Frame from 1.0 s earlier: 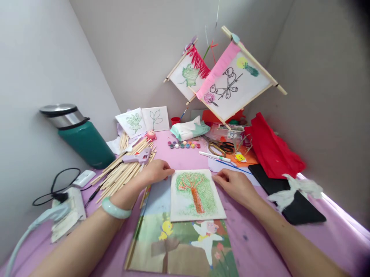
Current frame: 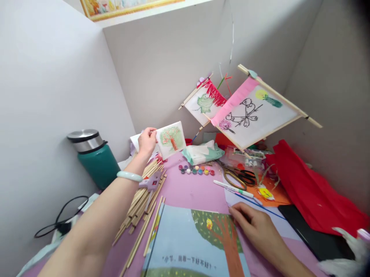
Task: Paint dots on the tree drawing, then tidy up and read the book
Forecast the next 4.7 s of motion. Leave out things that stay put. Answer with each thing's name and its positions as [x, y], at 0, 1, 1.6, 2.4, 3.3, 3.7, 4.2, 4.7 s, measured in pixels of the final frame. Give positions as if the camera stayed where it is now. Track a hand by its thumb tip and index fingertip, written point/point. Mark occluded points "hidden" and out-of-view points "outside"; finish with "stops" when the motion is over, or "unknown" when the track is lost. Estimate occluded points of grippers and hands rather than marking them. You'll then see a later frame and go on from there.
tree drawing on white square: [171, 140] [177, 141] [171, 143] [170, 150] stops
children's picture book: [194, 252] [194, 252] [194, 252] [194, 252] [194, 252] [207, 268] outside [157, 275]
left hand: [155, 132]/[157, 131] [166, 131]/[164, 130] [160, 133]/[158, 132] [160, 208]/[174, 198] outside outside outside outside
right hand: [230, 209]/[233, 219] [231, 212]/[230, 221] [230, 213]/[231, 221] [242, 213]/[239, 217] outside outside outside outside

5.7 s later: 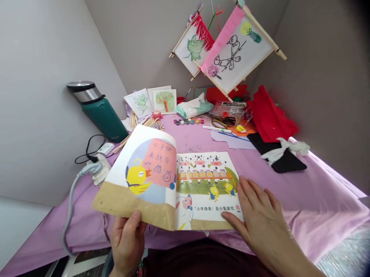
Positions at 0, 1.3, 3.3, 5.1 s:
children's picture book: [175, 189] [175, 195] hidden [177, 214]
right hand: [224, 210]/[233, 182] [218, 234]/[220, 188] unknown

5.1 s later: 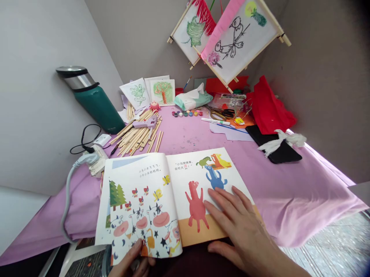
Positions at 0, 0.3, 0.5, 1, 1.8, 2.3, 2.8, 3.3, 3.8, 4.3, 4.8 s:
children's picture book: [174, 202] [170, 200] [168, 199] [170, 201] [169, 201] [178, 202] [211, 197] [211, 200] [209, 203] stops
right hand: [208, 240]/[204, 205] [181, 247]/[168, 223] [181, 240]/[167, 222] [178, 236]/[170, 222] [216, 219]/[194, 205] [215, 251]/[211, 216] [201, 232]/[198, 200] [248, 200]/[246, 181] [243, 193]/[246, 179] [241, 196]/[243, 184] [241, 197]/[243, 182]

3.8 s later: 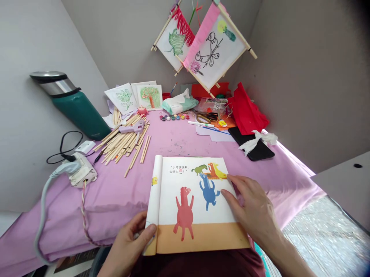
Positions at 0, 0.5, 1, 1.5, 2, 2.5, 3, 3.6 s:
left hand: [156, 222]/[159, 213] [160, 220]/[165, 211] [168, 223]/[169, 213] [166, 221]/[170, 212] [166, 221]/[170, 213] [166, 221]/[171, 215] [167, 223]/[169, 223] [165, 224]/[159, 232]
right hand: [226, 190]/[228, 177] [224, 194]/[226, 182] [224, 194]/[226, 180] [223, 194]/[225, 180] [224, 194]/[225, 180] [224, 194]/[224, 180] [224, 194]/[225, 179] [227, 191]/[234, 169]

